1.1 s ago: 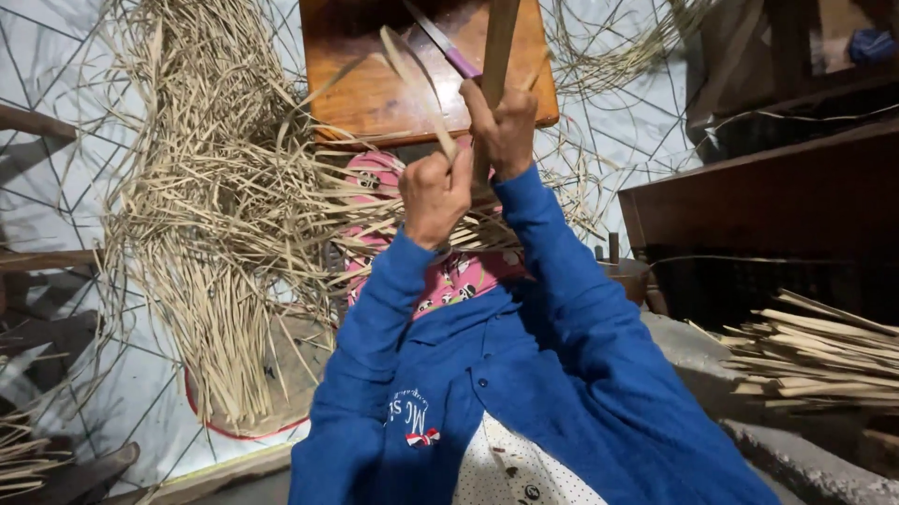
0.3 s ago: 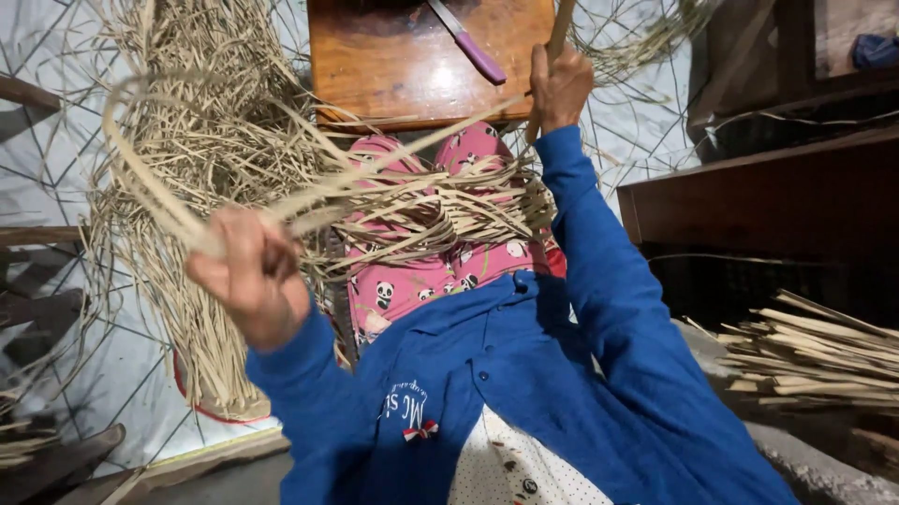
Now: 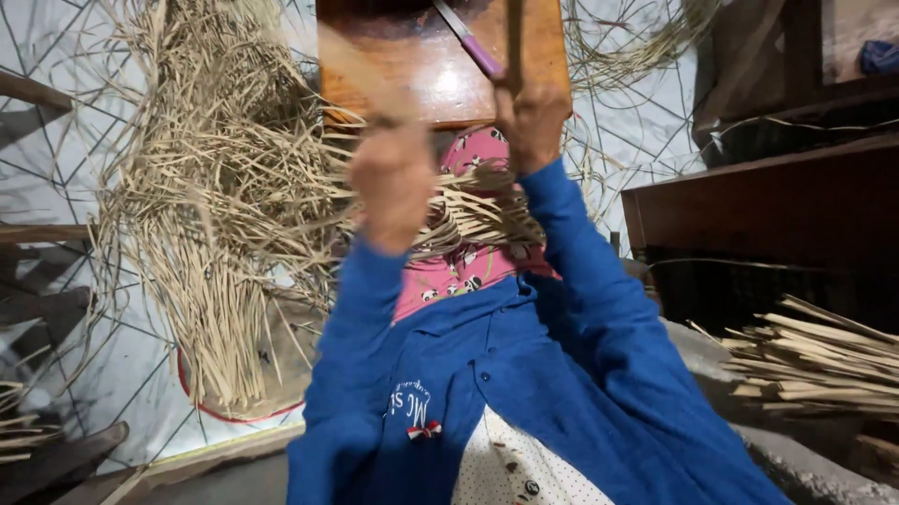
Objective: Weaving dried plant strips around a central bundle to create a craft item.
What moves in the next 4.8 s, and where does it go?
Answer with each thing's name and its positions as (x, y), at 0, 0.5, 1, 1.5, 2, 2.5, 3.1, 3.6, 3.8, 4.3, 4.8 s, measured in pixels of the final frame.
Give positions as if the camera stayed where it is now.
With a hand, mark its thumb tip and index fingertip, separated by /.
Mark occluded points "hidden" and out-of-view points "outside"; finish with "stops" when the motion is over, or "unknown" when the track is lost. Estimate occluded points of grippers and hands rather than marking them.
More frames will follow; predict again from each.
flat wooden stick: (514, 59) (502, 69) (566, 71) (513, 84) (523, 70) (534, 68) (512, 88) (536, 69) (555, 72) (563, 78) (507, 91)
small bunch of long dried plant strips: (377, 95) (455, 126) (345, 203) (465, 118) (467, 138) (349, 128) (480, 114) (436, 168) (398, 197) (305, 139) (488, 129)
left hand: (398, 116)/(389, 93) (476, 149)/(476, 154) (391, 216)/(408, 231) (477, 147)/(474, 136) (486, 159)/(488, 166) (358, 148)/(356, 147) (484, 142)/(479, 146) (467, 192)/(475, 194) (440, 220)/(452, 232) (337, 154)/(333, 149) (483, 157)/(490, 137)
right hand: (499, 72)/(501, 80) (483, 73)/(485, 76) (551, 52)/(556, 73) (495, 96)/(500, 115) (502, 69)/(503, 84) (514, 61)/(518, 67) (488, 91)/(490, 84) (519, 57)/(523, 62) (539, 60)/(544, 69) (551, 79)/(555, 85) (493, 105)/(507, 115)

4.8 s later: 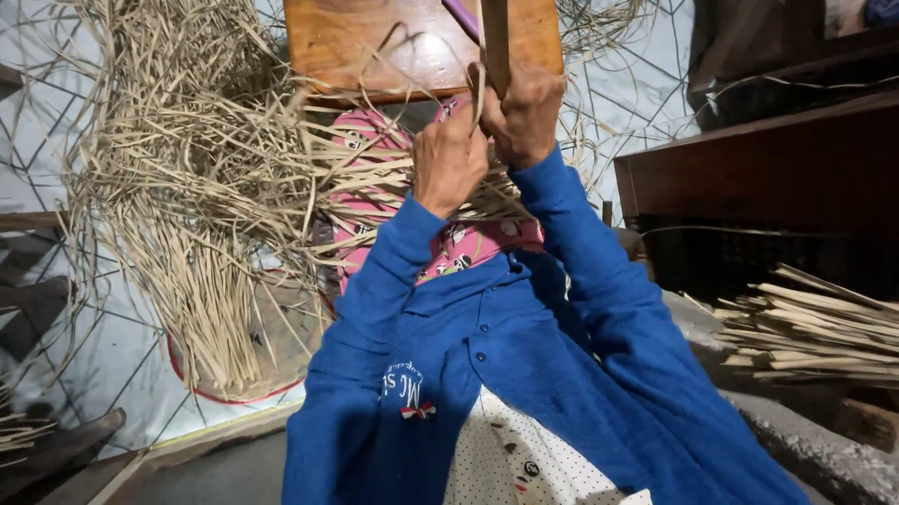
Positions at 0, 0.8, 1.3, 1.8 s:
flat wooden stick: (497, 59) (530, 54) (487, 56) (573, 33)
small bunch of long dried plant strips: (478, 101) (450, 141) (441, 137) (343, 191)
left hand: (473, 132)/(480, 110) (457, 157)/(460, 151) (462, 164)/(467, 166) (402, 218)/(414, 219)
right hand: (482, 74)/(497, 86) (496, 57)/(497, 70) (472, 76)/(472, 78) (553, 28)/(559, 61)

